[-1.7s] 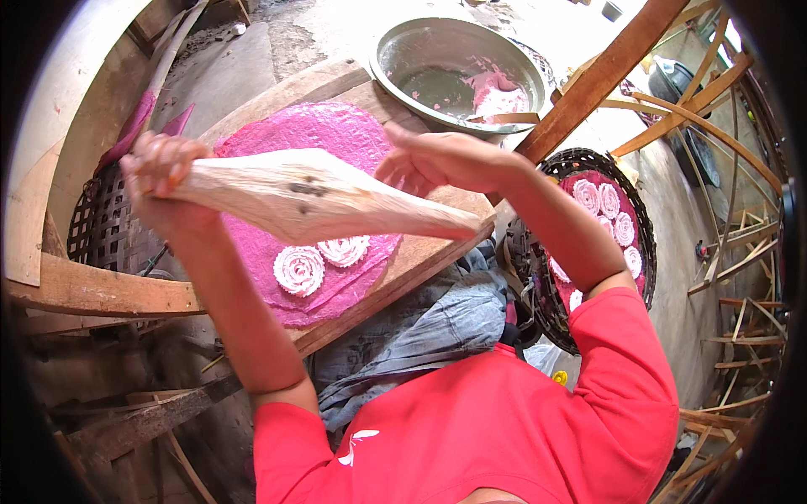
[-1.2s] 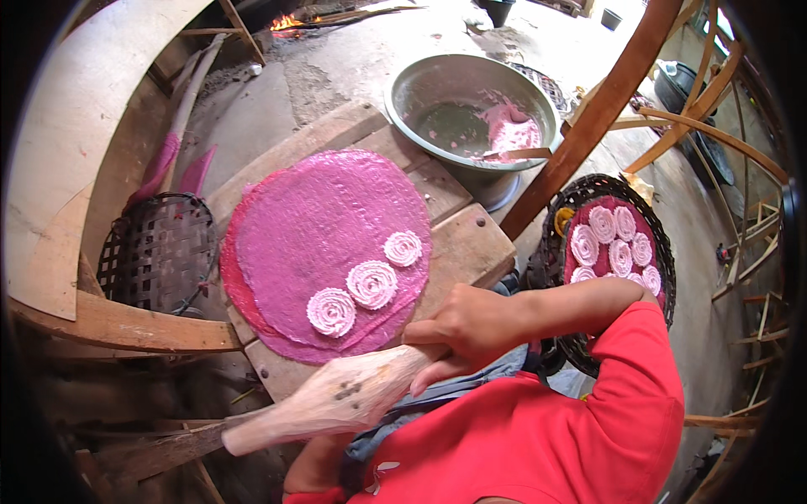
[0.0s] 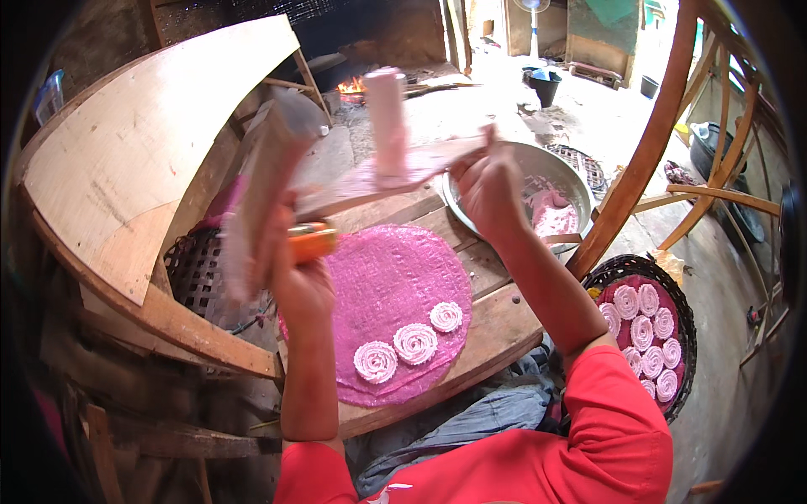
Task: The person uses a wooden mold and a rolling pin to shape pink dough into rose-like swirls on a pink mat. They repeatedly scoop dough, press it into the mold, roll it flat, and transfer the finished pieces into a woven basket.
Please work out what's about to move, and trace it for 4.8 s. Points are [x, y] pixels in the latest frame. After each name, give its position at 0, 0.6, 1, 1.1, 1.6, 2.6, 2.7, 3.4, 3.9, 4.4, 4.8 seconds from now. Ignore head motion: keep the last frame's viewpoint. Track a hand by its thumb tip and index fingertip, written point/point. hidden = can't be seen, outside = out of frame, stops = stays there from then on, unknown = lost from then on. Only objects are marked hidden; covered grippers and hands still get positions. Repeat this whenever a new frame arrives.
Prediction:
wooden press mold with orange tube: [267, 220] [302, 189] [289, 182] [291, 184] [294, 208] [253, 272] [254, 271] [336, 243] [311, 257] [346, 242] [348, 225]
wooden plunger with white piston: [391, 164] [256, 326] stops
wooden dough spatula: [559, 238] [551, 192] [543, 197] [542, 198] [551, 205] [537, 226] [537, 227] [545, 217] [515, 234] [511, 200] [452, 212]
left hand: [275, 224]/[273, 206] [337, 194]/[318, 176] [315, 180]/[299, 167] [319, 182]/[303, 168] [333, 211]/[309, 189] [284, 258]/[265, 246] [288, 258]/[268, 246] [355, 236]/[340, 233] [337, 249]/[321, 241] [361, 237]/[355, 228] [388, 217]/[382, 206]
right hand: [489, 130]/[467, 133] [563, 200]/[565, 199] [557, 205]/[560, 207] [557, 209]/[559, 210] [570, 211]/[571, 212] [551, 245]/[550, 247] [553, 246]/[551, 248] [565, 226]/[565, 227] [524, 245]/[522, 247] [523, 221]/[519, 223] [489, 245]/[480, 238]

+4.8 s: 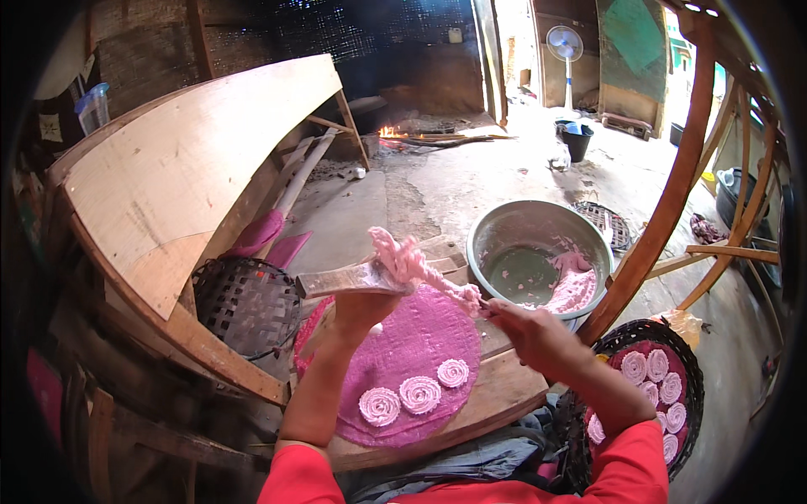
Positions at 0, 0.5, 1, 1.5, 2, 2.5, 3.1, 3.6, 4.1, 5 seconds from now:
wooden press mold with orange tube: [368, 278] [355, 317] [367, 314] [358, 310] [359, 300] [357, 283] [355, 275] [308, 283] [322, 316] [406, 442]
wooden plunger with white piston: [372, 328] [372, 328] [372, 328] [372, 328] [372, 328] [372, 328] [372, 328] [372, 328] [433, 368] [394, 416]
wooden dough spatula: [451, 290] [416, 332] [422, 324] [410, 316] [426, 312] [416, 265] [414, 302] [555, 302] [574, 311] [574, 311]
left hand: [407, 276]/[402, 264] [387, 305]/[377, 294] [393, 298]/[380, 289] [382, 290]/[369, 287] [388, 289]/[374, 285] [380, 276]/[375, 270] [371, 268]/[362, 261] [321, 272]/[312, 271] [340, 307]/[331, 294] [445, 463]/[452, 435]
right hand: [495, 313]/[488, 305] [474, 327]/[452, 309] [474, 317]/[453, 301] [470, 306]/[444, 289] [496, 306]/[471, 286] [478, 294]/[452, 260] [453, 334]/[437, 311] [548, 292]/[552, 289] [471, 346]/[418, 384] [440, 456]/[429, 391]

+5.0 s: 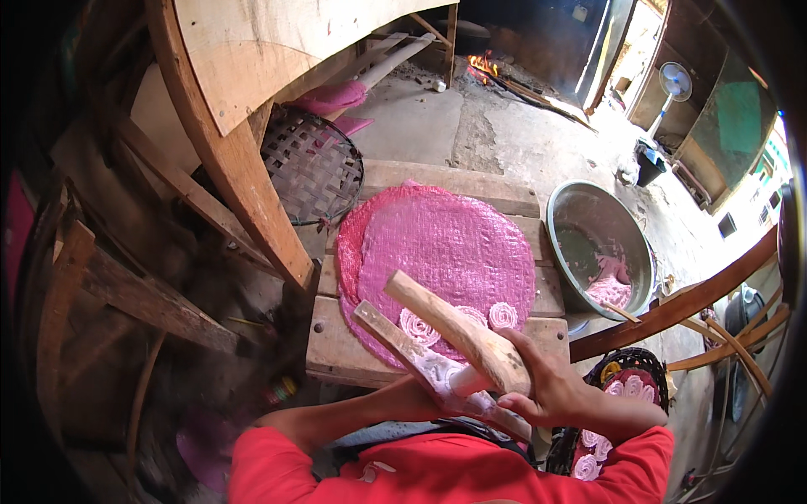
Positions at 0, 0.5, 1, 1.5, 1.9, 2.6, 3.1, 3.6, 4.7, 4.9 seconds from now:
wooden press mold with orange tube: [435, 374] [524, 343] [605, 319] [584, 325] [555, 337] [486, 385] [492, 350] [456, 319] [456, 323] [460, 317]
wooden plunger with white piston: [473, 346] [590, 344] [663, 329] [639, 332] [609, 349] [542, 334] [492, 345] [478, 306] [478, 313] [489, 305]
round pink mat: [438, 271] [438, 271] [438, 275] [438, 278] [434, 280] [422, 286] stops
left hand: [469, 411]/[484, 382] [436, 298]/[426, 265] [419, 248]/[433, 216] [495, 261]/[484, 226] [493, 283]/[503, 253] [333, 249]/[464, 164] [487, 202]/[538, 192] [398, 186]/[452, 189] [367, 187]/[420, 187] [360, 185]/[408, 183]
right hand: [494, 404]/[504, 330] [589, 418]/[529, 376] [639, 402]/[584, 354] [624, 411]/[564, 356] [605, 420]/[539, 380] [579, 377]/[480, 390] [585, 356]/[479, 378] [539, 330]/[486, 347] [547, 334]/[505, 339] [520, 314]/[479, 337]

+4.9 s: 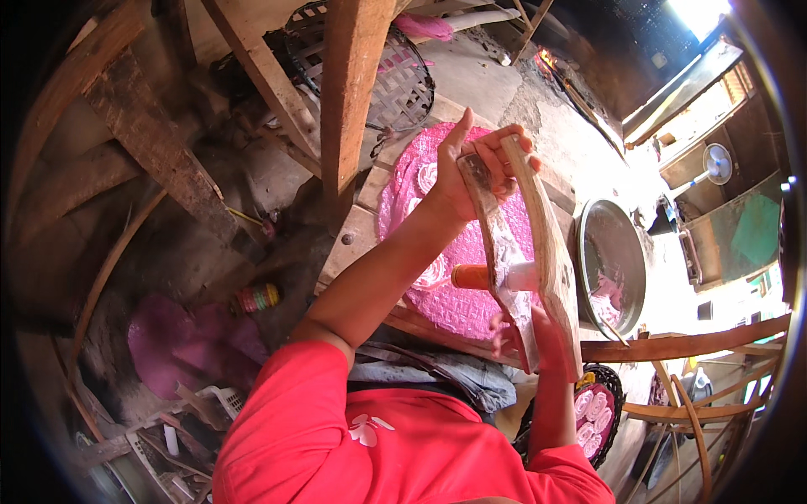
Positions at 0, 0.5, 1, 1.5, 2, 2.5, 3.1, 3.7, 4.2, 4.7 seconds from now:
wooden press mold with orange tube: [504, 275] [508, 265] [489, 260] [508, 285] [519, 286] [536, 284] [497, 288] [501, 290] [534, 298] [554, 299]
wooden plunger with white piston: [551, 271] [558, 260] [550, 257] [549, 277] [561, 278] [571, 273] [534, 283] [540, 287] [563, 290] [581, 293]
left hand: [456, 109]/[513, 128] [442, 99]/[494, 106] [415, 53]/[495, 63] [466, 133]/[523, 154] [449, 123]/[515, 139] [458, 116]/[525, 139] [439, 140]/[467, 157] [446, 120]/[476, 140] [491, 163]/[534, 182] [498, 153]/[544, 172]
right hand: [549, 292]/[502, 302] [479, 282]/[462, 283] [484, 247]/[476, 232] [575, 289]/[519, 318] [589, 292]/[545, 313] [591, 301]/[559, 334] [557, 305]/[502, 306] [477, 307]/[478, 292] [587, 307]/[548, 334] [601, 309]/[570, 338]

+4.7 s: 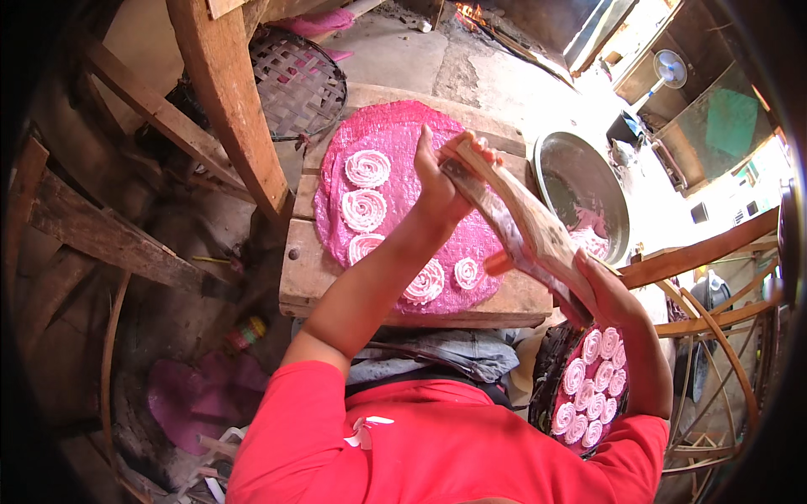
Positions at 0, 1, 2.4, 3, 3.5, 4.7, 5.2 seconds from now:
wooden press mold with orange tube: [517, 252] [513, 269] [429, 316] [446, 214] [419, 64] [489, 77] [496, 94]
wooden plunger with white piston: [545, 237] [545, 255] [470, 279] [549, 185] [668, 123] [577, 74] [577, 74]
wooden dough spatula: [605, 266] [605, 266] [605, 266] [605, 266] [605, 266] [595, 224] [591, 217]
left hand: [415, 121]/[465, 124] [433, 137]/[457, 156] [456, 314]/[473, 288] [440, 253]/[446, 242] [446, 70]/[445, 56] [515, 101]/[520, 86] [517, 117]/[521, 104]
right hand: [574, 248]/[550, 286] [570, 263]/[526, 281] [497, 257]/[495, 268] [526, 137]/[544, 89] [586, 150]/[558, 140] [594, 240]/[595, 239] [582, 231]/[581, 228]

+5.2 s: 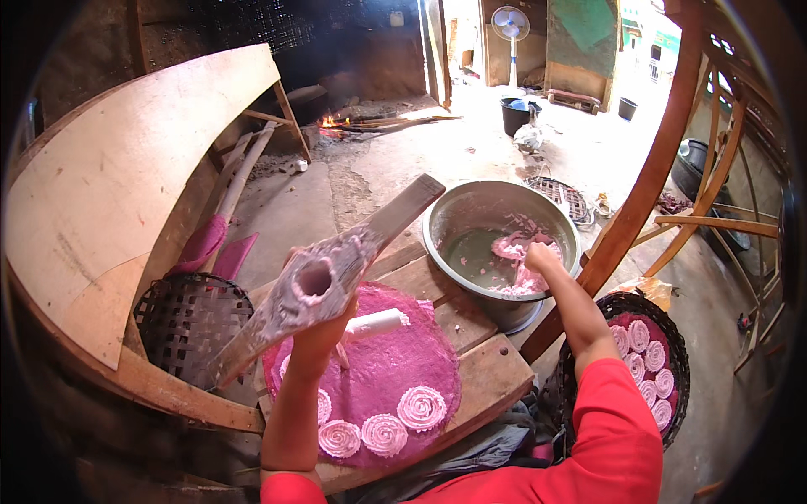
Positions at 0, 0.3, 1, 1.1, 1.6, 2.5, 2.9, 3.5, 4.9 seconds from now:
wooden press mold with orange tube: [315, 281] [330, 269] [335, 305] [294, 297] [283, 303] [322, 321] [275, 292] [253, 282] [346, 429]
wooden plunger with white piston: [359, 328] [359, 328] [359, 328] [359, 328] [359, 328] [359, 328] [359, 328] hidden [426, 381]
wooden dough spatula: [520, 252] [501, 252] [394, 373] [448, 351] [383, 356] [356, 288] [372, 328] [421, 331] [515, 331]
left hand: [347, 281]/[341, 269] [342, 267]/[326, 264] [357, 303]/[330, 284] [338, 295]/[306, 280] [316, 286]/[294, 276] [345, 302]/[310, 285] [298, 289]/[279, 282] [276, 281]/[241, 255] [380, 430]/[364, 414]
right hand: [530, 258]/[528, 254] [535, 253]/[531, 253] [448, 315]/[427, 302] [488, 298]/[466, 281] [463, 295]/[435, 279] [435, 286]/[407, 258] [428, 348]/[407, 323] [468, 343]/[446, 324] [431, 432]/[409, 348]

